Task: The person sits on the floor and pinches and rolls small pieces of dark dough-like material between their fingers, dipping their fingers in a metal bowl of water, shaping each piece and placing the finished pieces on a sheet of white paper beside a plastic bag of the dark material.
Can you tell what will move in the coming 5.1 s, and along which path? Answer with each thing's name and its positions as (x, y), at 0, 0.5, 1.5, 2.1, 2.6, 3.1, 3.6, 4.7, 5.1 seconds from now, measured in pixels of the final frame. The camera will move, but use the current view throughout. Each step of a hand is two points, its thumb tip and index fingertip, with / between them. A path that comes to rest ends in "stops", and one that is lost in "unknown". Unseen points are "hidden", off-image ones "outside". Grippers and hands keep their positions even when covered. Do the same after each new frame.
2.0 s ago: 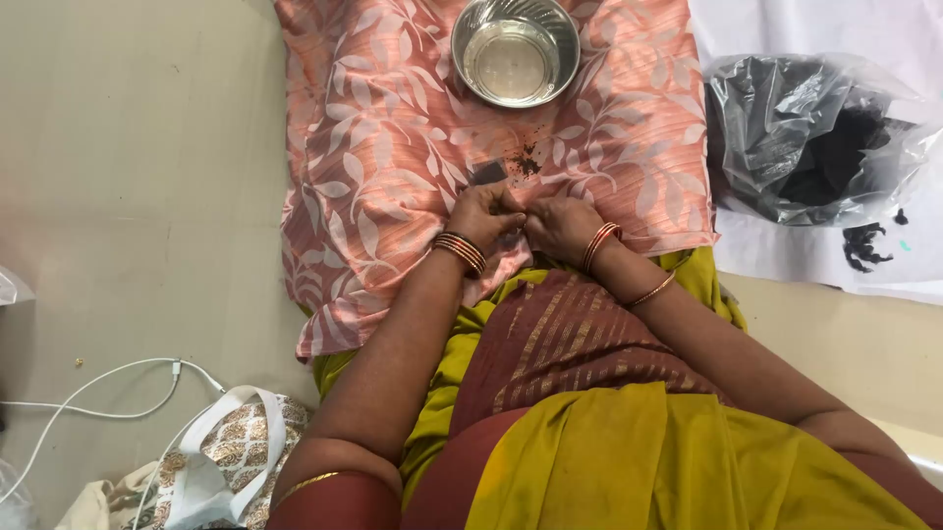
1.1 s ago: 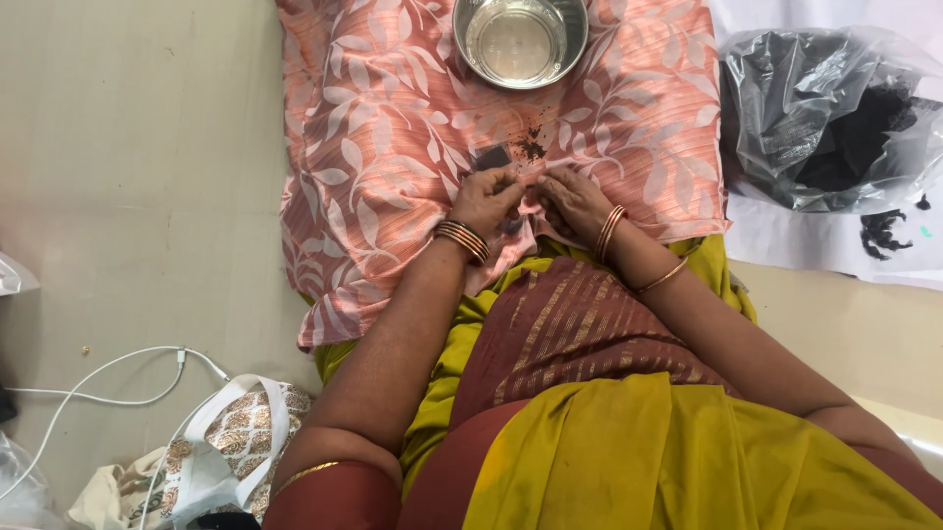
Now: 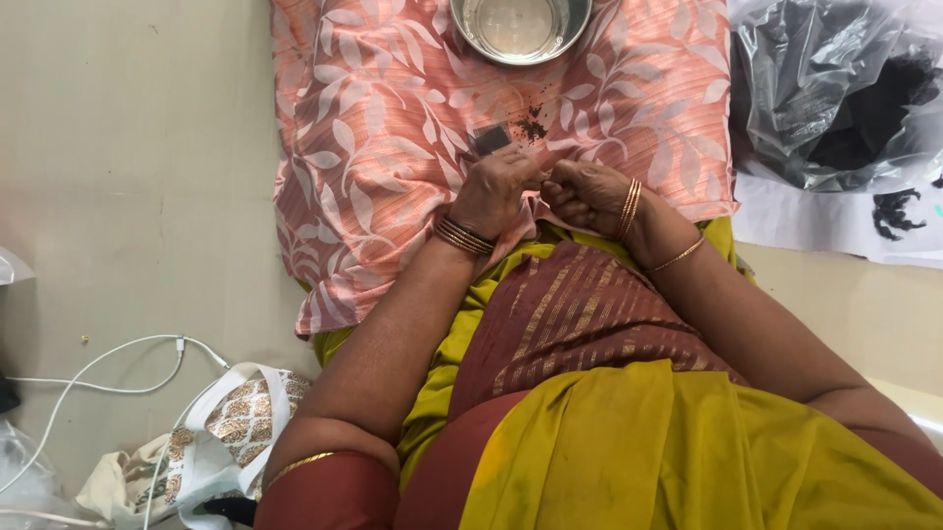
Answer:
small rolled dark piece: (542, 177) (553, 198) (926, 248) (875, 243) hidden hidden hidden hidden hidden
thin dark square piece: (491, 141) (491, 141) (491, 141) (491, 141) (491, 141) (491, 141) (506, 124) (487, 133) (482, 135)
left hand: (532, 170)/(538, 170) (542, 218)/(557, 197) (538, 216)/(542, 204) (530, 229)/(534, 219) (537, 215)/(535, 217) (533, 198)/(534, 215) (528, 193)/(528, 179) (507, 135)/(473, 119) (489, 136)/(481, 134)
right hand: (550, 178)/(558, 189) (557, 191)/(565, 213) (924, 246)/(914, 253) (876, 247)/(872, 257) (934, 236)/(941, 251) (593, 136)/(588, 124) (516, 122)/(514, 110) (520, 135)/(519, 140) (576, 87)/(569, 79)

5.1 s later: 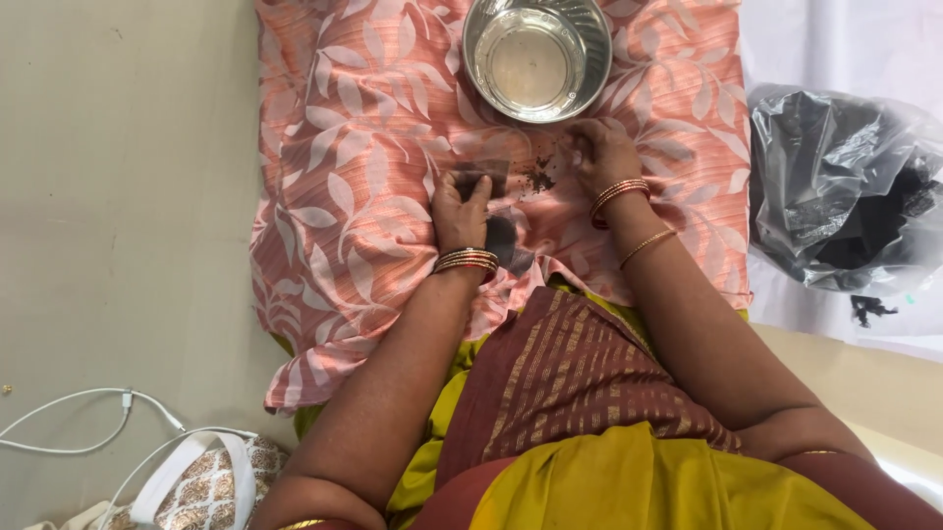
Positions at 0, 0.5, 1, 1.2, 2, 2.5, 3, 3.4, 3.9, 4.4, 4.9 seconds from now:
thin dark square piece: (483, 178) (488, 178) (496, 176) (493, 170) (489, 164) (490, 168) (494, 168) (496, 170) (504, 170) stops
left hand: (487, 176)/(480, 173) (499, 176)/(491, 177) (501, 169)/(492, 172) (494, 166)/(491, 163) (488, 160)/(481, 147) (491, 164)/(487, 152) (494, 162)/(491, 155) (495, 165)/(494, 158) (502, 161)/(499, 157) (507, 161)/(505, 159) (510, 162)/(509, 161)
right hand: (578, 139)/(572, 129) (574, 158)/(556, 135) (559, 190)/(541, 169) (522, 225)/(511, 205) (540, 217)/(502, 188) (539, 205)/(511, 152) (565, 180)/(565, 132) (551, 174)/(537, 159) (573, 179)/(571, 162) (563, 178)/(548, 164) (550, 213)/(532, 190)

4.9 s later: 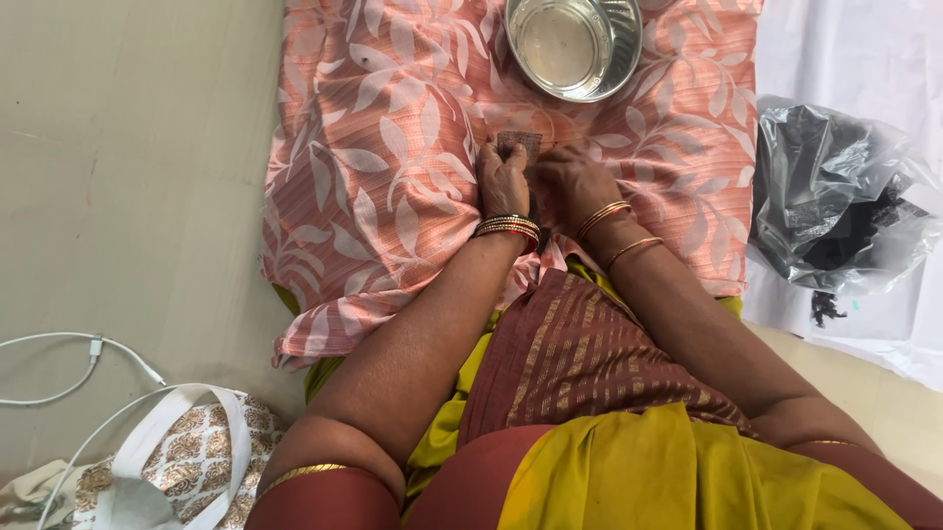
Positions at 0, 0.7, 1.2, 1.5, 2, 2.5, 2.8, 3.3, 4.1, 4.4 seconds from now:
thin dark square piece: (517, 150) (520, 141) (526, 141) (533, 152) (541, 164) (541, 168) (530, 153) (530, 158) (538, 161) (538, 165)
left hand: (519, 143)/(513, 143) (523, 143)/(519, 133) (529, 154)/(531, 136) (533, 167)/(540, 146) (538, 182)/(558, 162) (547, 175)/(560, 167) (524, 167)/(530, 146) (534, 164)/(535, 156) (538, 176)/(544, 162) (537, 183)/(543, 162)
right hand: (550, 200)/(535, 175) (549, 178)/(555, 167) (547, 175)/(551, 170) (574, 159)/(580, 153) (555, 172)/(553, 159) (571, 155)/(558, 147) (592, 164)/(582, 151) (569, 172)/(563, 144) (568, 171)/(565, 163) (565, 173)/(564, 164)

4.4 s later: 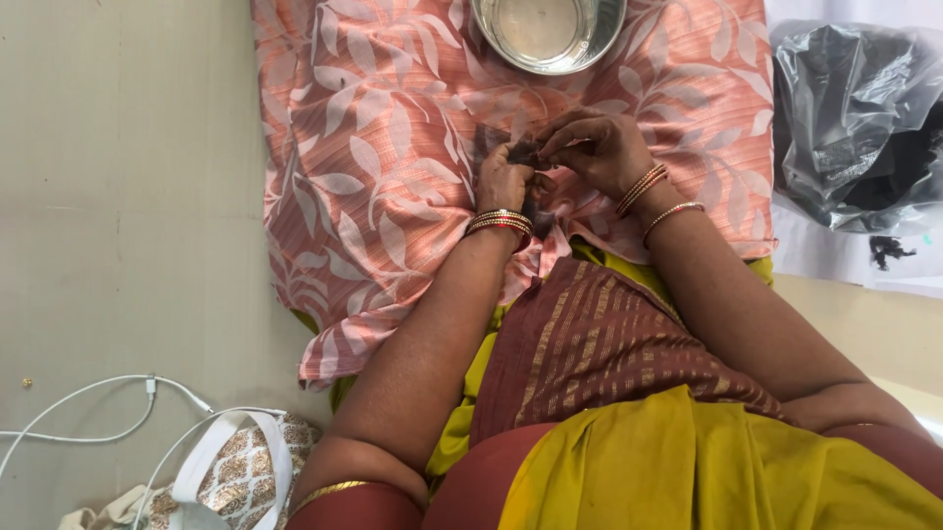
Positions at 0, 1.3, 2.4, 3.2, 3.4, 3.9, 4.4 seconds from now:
left hand: (532, 169)/(535, 146) (512, 143)/(524, 140) (533, 153)/(534, 149) (530, 144)/(533, 145) (526, 144)/(531, 143) (526, 151)/(531, 147) (530, 162)/(533, 151)
right hand: (547, 159)/(544, 150) (551, 153)/(552, 142) (549, 153)/(553, 144) (547, 152)/(544, 136) (547, 156)/(541, 143) (539, 159)/(531, 137) (542, 159)/(541, 117)

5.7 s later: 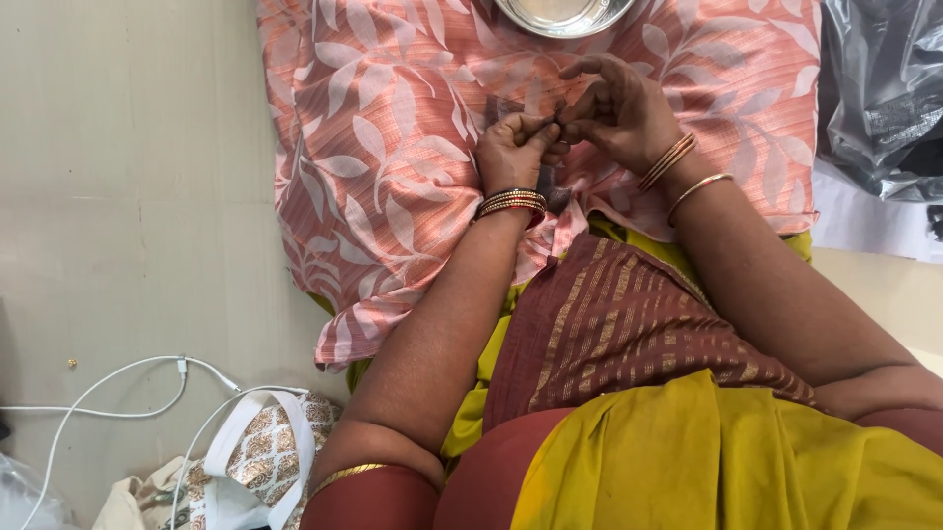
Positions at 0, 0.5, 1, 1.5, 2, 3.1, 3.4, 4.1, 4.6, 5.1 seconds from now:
thin dark square piece: (550, 122) (566, 134) (565, 135) (565, 128) (564, 144) (567, 129) (562, 134) (581, 150) (601, 167) (588, 148)
left hand: (555, 124)/(552, 127) (571, 139)/(577, 137) (569, 141)/(575, 136) (565, 132)/(570, 137) (567, 144)/(573, 144) (565, 133)/(563, 128) (568, 131)/(570, 136) (585, 146)/(583, 150) (589, 164)/(596, 160) (586, 150)/(591, 157)
right hand: (566, 130)/(567, 71) (571, 157)/(546, 85) (570, 147)/(560, 121) (581, 142)/(555, 113) (578, 147)/(566, 134) (571, 133)/(571, 115) (573, 137)/(560, 125) (590, 159)/(597, 166) (606, 159)/(619, 176) (594, 189)/(596, 141)

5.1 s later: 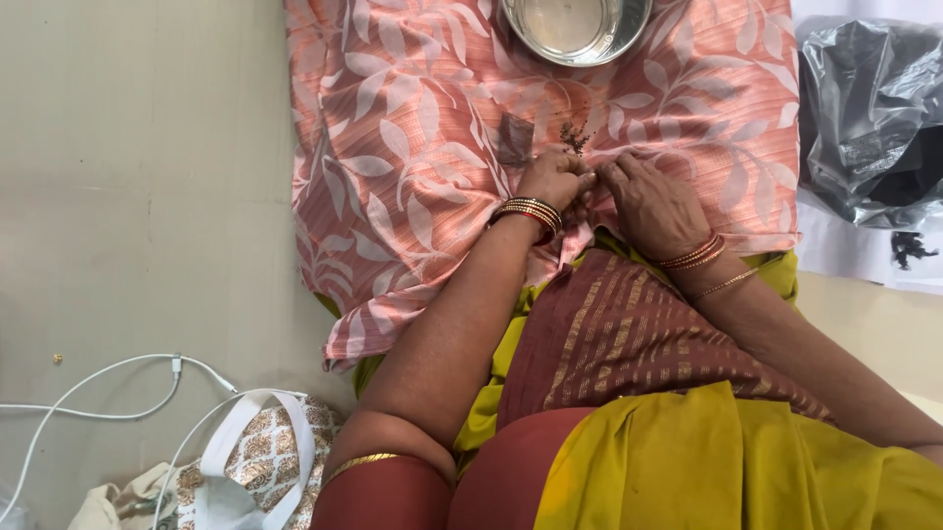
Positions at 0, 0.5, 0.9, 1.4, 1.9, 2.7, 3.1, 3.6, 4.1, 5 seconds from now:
thin dark square piece: (594, 172) (611, 181) (600, 186) (594, 162) (592, 177) (592, 172) (591, 185) (593, 184) (605, 174) (588, 180)
left hand: (590, 175)/(594, 181) (605, 183)/(608, 182) (598, 190)/(602, 182) (592, 175)/(595, 180) (592, 188)/(590, 188) (585, 178)/(595, 184) (587, 186)/(593, 195) (593, 195)/(591, 179) (606, 170)/(602, 170) (585, 182)/(580, 189)
right hand: (600, 209)/(604, 165) (618, 186)/(629, 193) (605, 189)/(605, 201) (609, 188)/(600, 141) (596, 204)/(585, 144) (603, 181)/(601, 133) (594, 206)/(602, 182) (599, 190)/(608, 205) (616, 162)/(640, 174) (592, 205)/(604, 174)

